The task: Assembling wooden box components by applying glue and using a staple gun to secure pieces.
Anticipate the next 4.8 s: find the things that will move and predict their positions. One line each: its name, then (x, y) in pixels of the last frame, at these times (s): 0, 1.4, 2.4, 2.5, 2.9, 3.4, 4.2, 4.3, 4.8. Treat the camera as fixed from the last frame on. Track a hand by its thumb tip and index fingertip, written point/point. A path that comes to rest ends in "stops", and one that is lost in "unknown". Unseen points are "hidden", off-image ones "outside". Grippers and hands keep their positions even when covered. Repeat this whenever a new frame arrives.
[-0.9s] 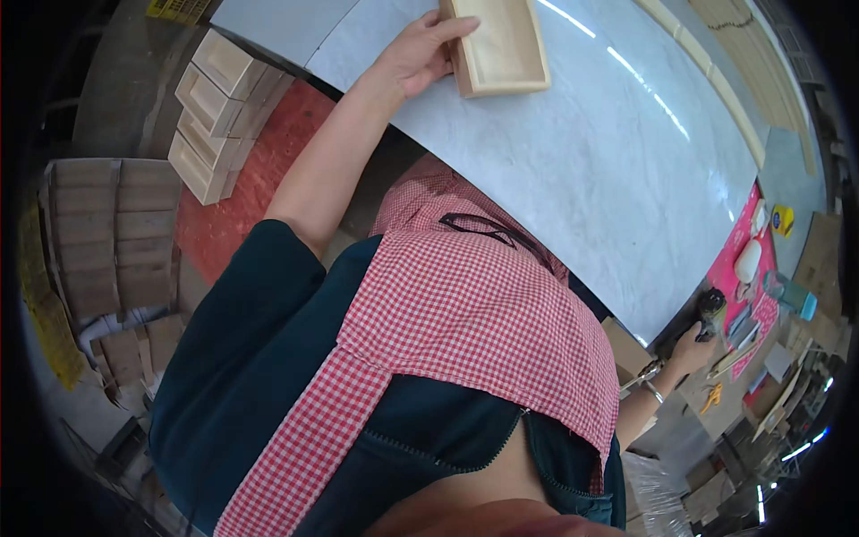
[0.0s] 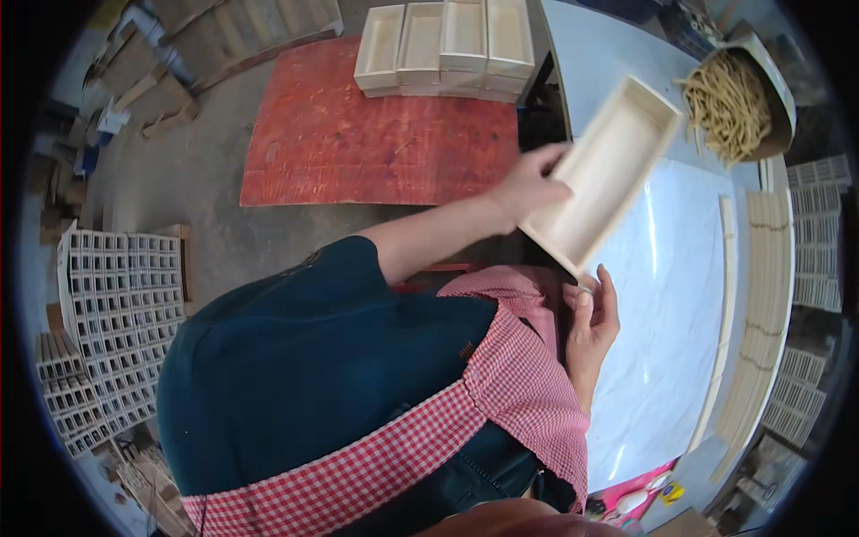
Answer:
wooden box with bottom panel: (601, 175) (405, 34) (439, 28) stops
notched folding wooden frame strip: (725, 322) (725, 322) (725, 351) (723, 355) (717, 371) (701, 365) (666, 352) (667, 352) (672, 358)
left hand: (566, 197)/(572, 151) (395, 27)/(380, 38) (721, 208)/(739, 223) (714, 209)/(726, 221) (666, 246)/(675, 257) (668, 283)/(671, 272) (669, 307)/(678, 287) (667, 307)/(677, 284) (627, 304)/(671, 280)
right hand: (582, 296)/(596, 277) (587, 309)/(593, 301) (695, 434)/(698, 435) (688, 443)/(691, 446) (656, 418)/(668, 416) (637, 399)/(646, 398) (643, 350)/(648, 361) (643, 351)/(648, 362) (642, 307)/(653, 321)

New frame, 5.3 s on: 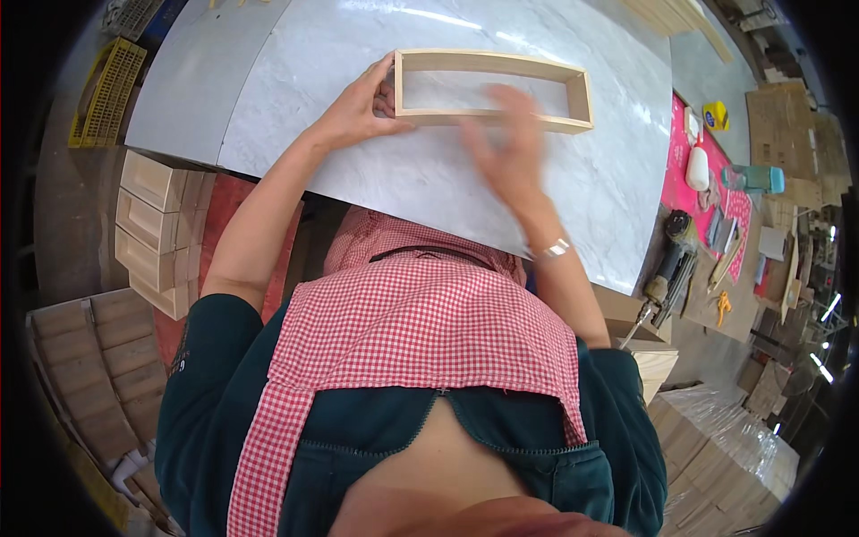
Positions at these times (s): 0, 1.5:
notched folding wooden frame strip: (491, 89) (519, 119)
pneumatic staple gun: (672, 252) (576, 215)
left hand: (406, 126)/(403, 59) (483, 144)/(469, 84)
right hand: (464, 123)/(485, 91) (531, 253)/(544, 221)

